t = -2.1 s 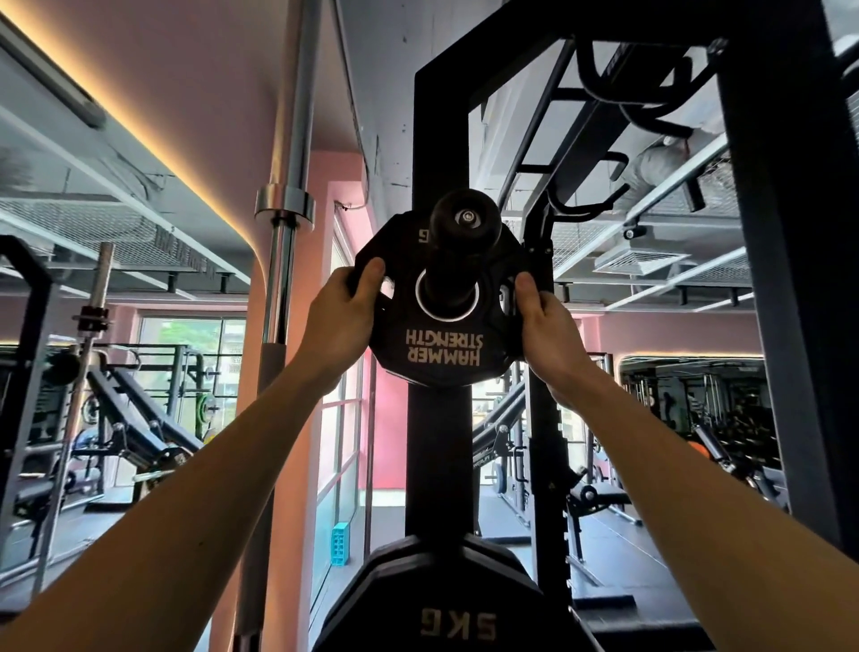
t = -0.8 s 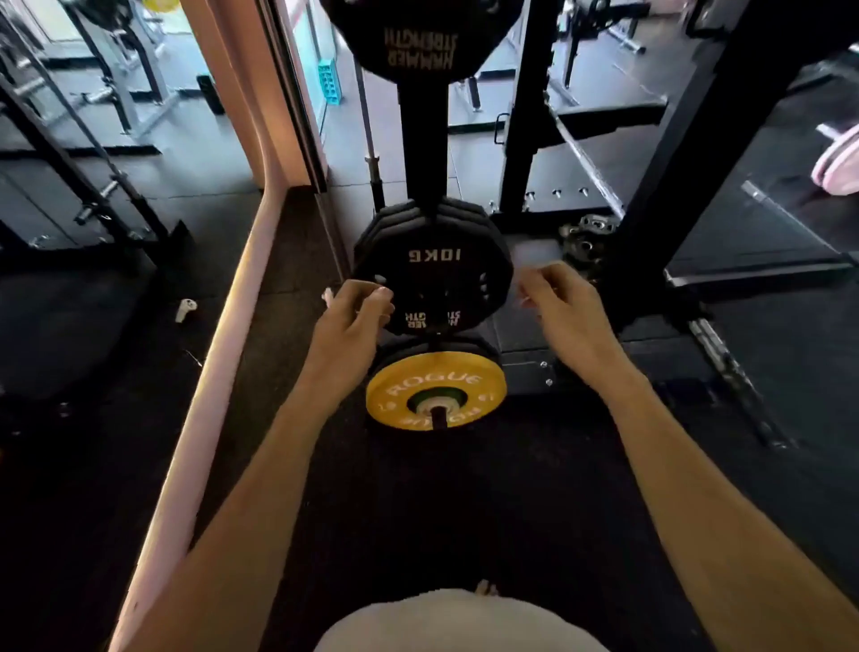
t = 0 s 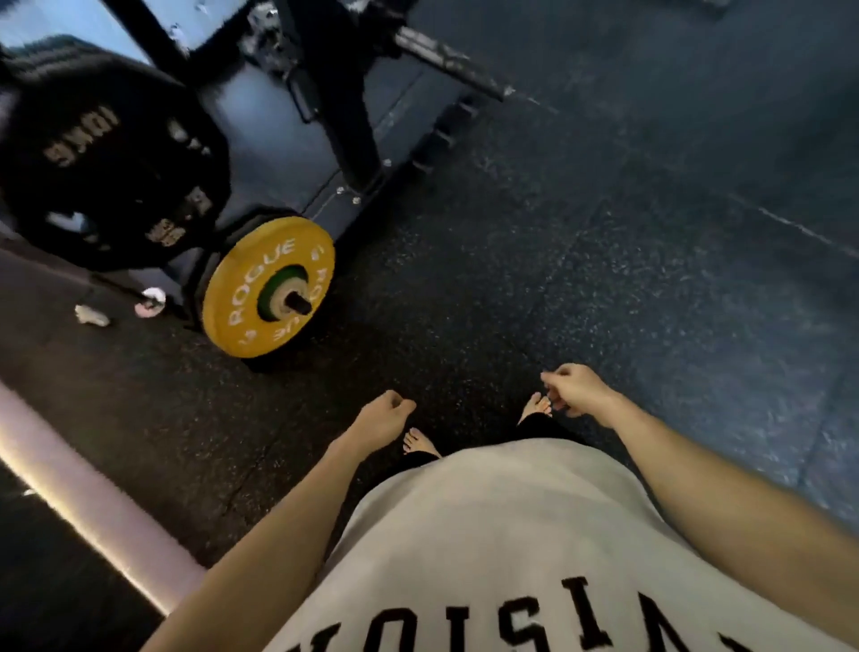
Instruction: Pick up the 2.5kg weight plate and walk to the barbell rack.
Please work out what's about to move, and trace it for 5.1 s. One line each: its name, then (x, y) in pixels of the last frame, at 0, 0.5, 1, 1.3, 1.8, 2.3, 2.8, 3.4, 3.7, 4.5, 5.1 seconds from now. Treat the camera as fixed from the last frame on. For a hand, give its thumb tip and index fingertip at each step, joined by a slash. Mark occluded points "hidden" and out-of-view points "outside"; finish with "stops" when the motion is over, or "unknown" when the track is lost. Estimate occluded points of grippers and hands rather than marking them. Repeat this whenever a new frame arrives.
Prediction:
left hand: (417, 398)/(413, 405) (593, 346)/(579, 350) (674, 244)/(660, 249) (734, 133)/(720, 142) (765, 25)/(751, 36) outside outside outside outside outside outside
right hand: (550, 378)/(553, 392) (758, 419)/(762, 429) (840, 311)/(840, 316) outside outside outside outside outside outside outside outside

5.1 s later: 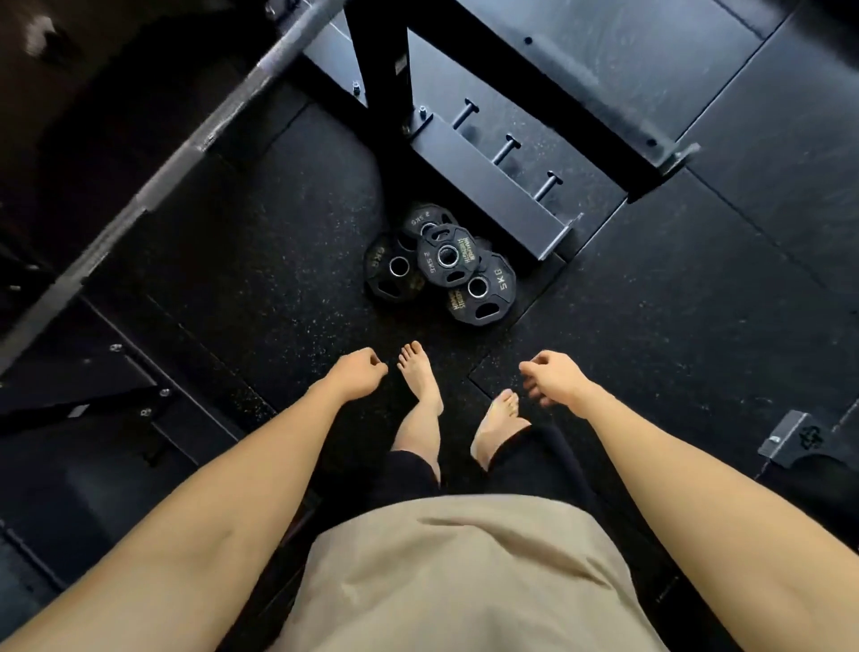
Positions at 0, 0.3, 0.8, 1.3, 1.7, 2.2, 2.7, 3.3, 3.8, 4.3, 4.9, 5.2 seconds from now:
black 2.5kg weight plate: (447, 255) (447, 255) (448, 255) (446, 257) (441, 222) (431, 162) (340, 236) outside outside outside outside outside
left hand: (385, 363)/(380, 366) (398, 281)/(394, 287) (433, 233)/(424, 222) (427, 239)/(424, 239) (405, 211)/(407, 210) (353, 158)/(361, 164) (116, 331)/(227, 325) unknown
right hand: (521, 363)/(525, 372) (475, 290)/(479, 296) (456, 278)/(454, 289) (465, 270)/(476, 276) (475, 222)/(480, 224) (514, 114)/(511, 140) (444, 60)/(449, 130) outside outside outside outside outside

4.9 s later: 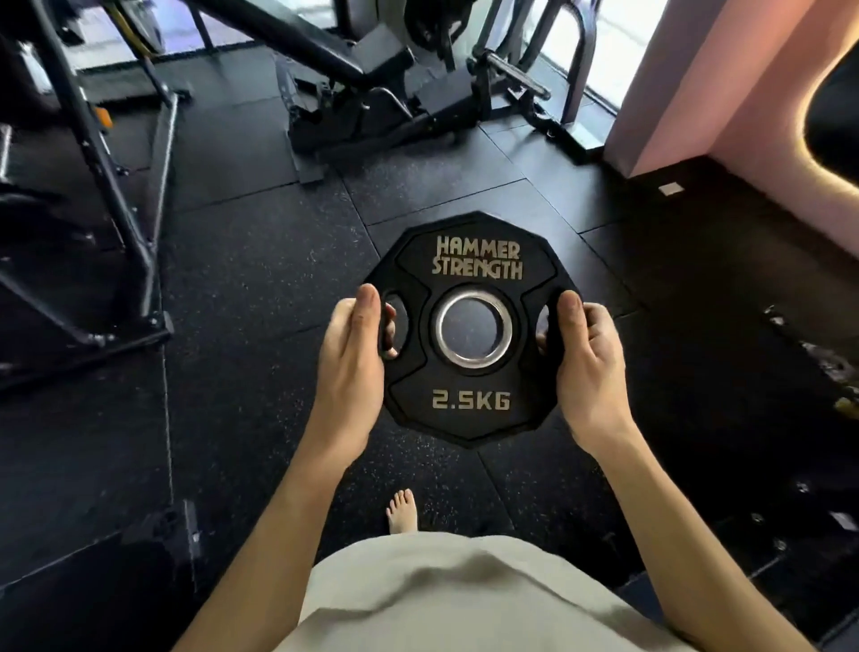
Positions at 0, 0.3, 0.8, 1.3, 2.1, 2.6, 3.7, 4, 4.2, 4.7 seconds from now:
black 2.5kg weight plate: (471, 328) (508, 168) (597, 40) outside outside outside outside outside outside hidden
left hand: (367, 269)/(396, 306) (441, 117)/(455, 162) (558, 1)/(560, 30) outside outside outside outside outside outside unknown
right hand: (567, 281)/(550, 309) (589, 158)/(573, 186) (659, 37)/(642, 63) outside/(682, 2) outside outside outside outside outside unknown

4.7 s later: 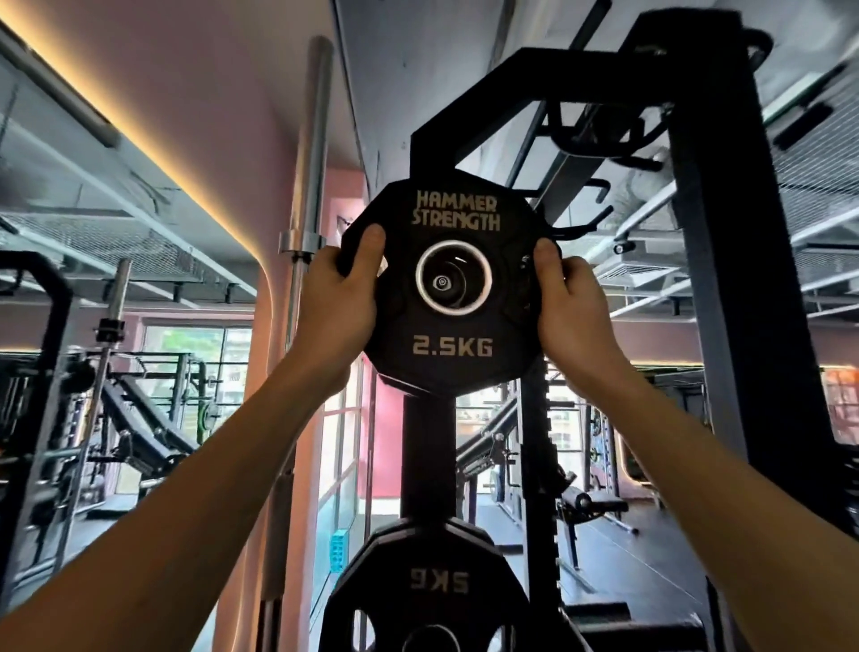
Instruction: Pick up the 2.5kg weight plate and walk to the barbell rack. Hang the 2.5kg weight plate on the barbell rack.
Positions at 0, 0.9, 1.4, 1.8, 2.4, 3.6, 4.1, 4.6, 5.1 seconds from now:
black 2.5kg weight plate: (454, 280) (435, 319) (434, 325) (434, 325) hidden hidden hidden hidden hidden
left hand: (371, 223)/(377, 261) (380, 288)/(374, 300) (366, 398)/(364, 394) outside unknown
right hand: (545, 238)/(529, 270) (500, 292)/(485, 309) (503, 406)/(496, 426) outside unknown

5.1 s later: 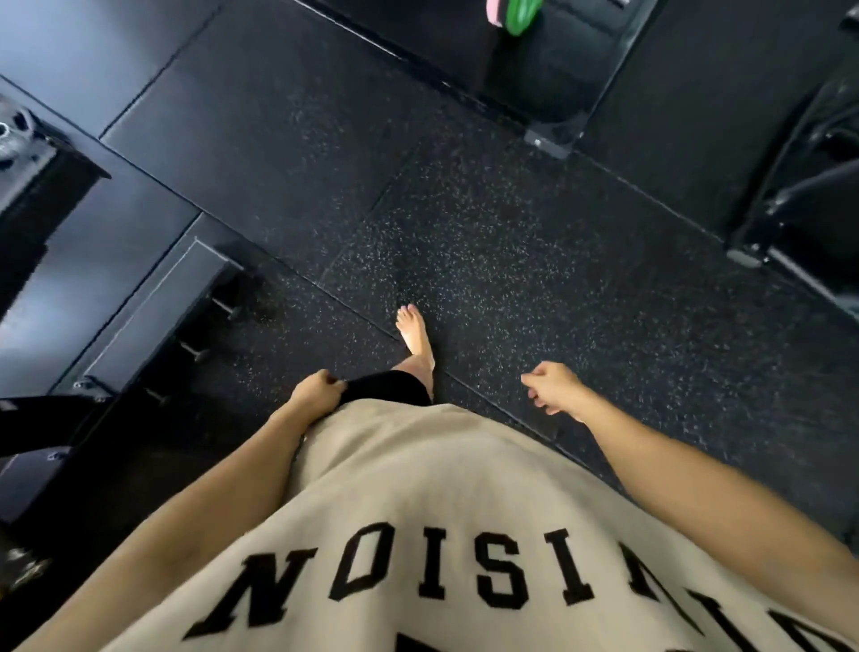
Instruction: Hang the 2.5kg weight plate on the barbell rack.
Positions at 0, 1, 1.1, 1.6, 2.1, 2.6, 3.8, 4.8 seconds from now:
black 5kg weight plate: (11, 130) (11, 130) (11, 130) (11, 130) (11, 130) (11, 130) (7, 133) outside
left hand: (341, 377)/(335, 382) (224, 86)/(229, 99) (206, 71)/(212, 86) (64, 13)/(73, 29) outside outside outside outside
right hand: (521, 368)/(526, 377) outside outside outside outside outside (31, 127)/(44, 131) outside

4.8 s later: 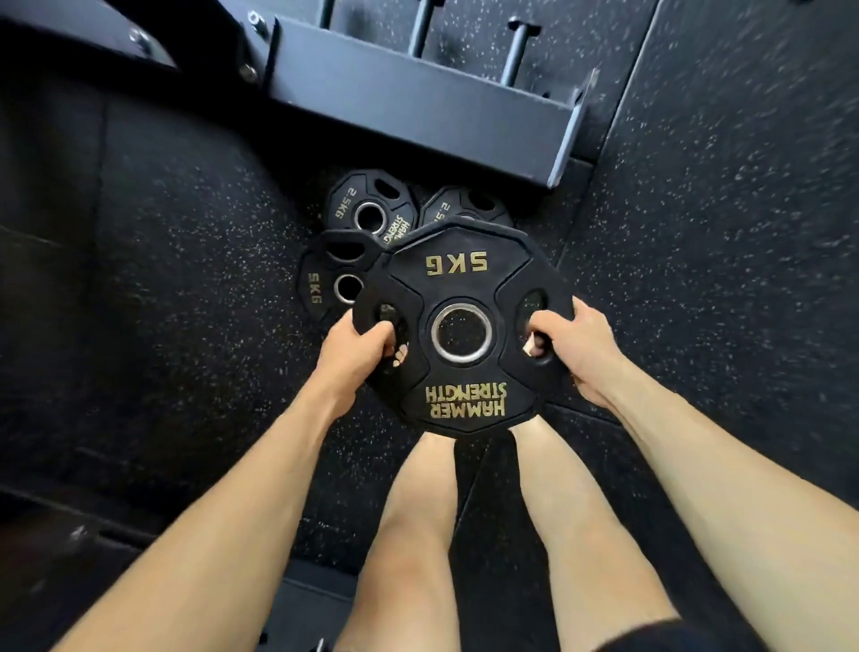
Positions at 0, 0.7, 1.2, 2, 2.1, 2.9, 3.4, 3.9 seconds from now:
black 5kg weight plate: (462, 331) hidden hidden hidden hidden hidden outside outside

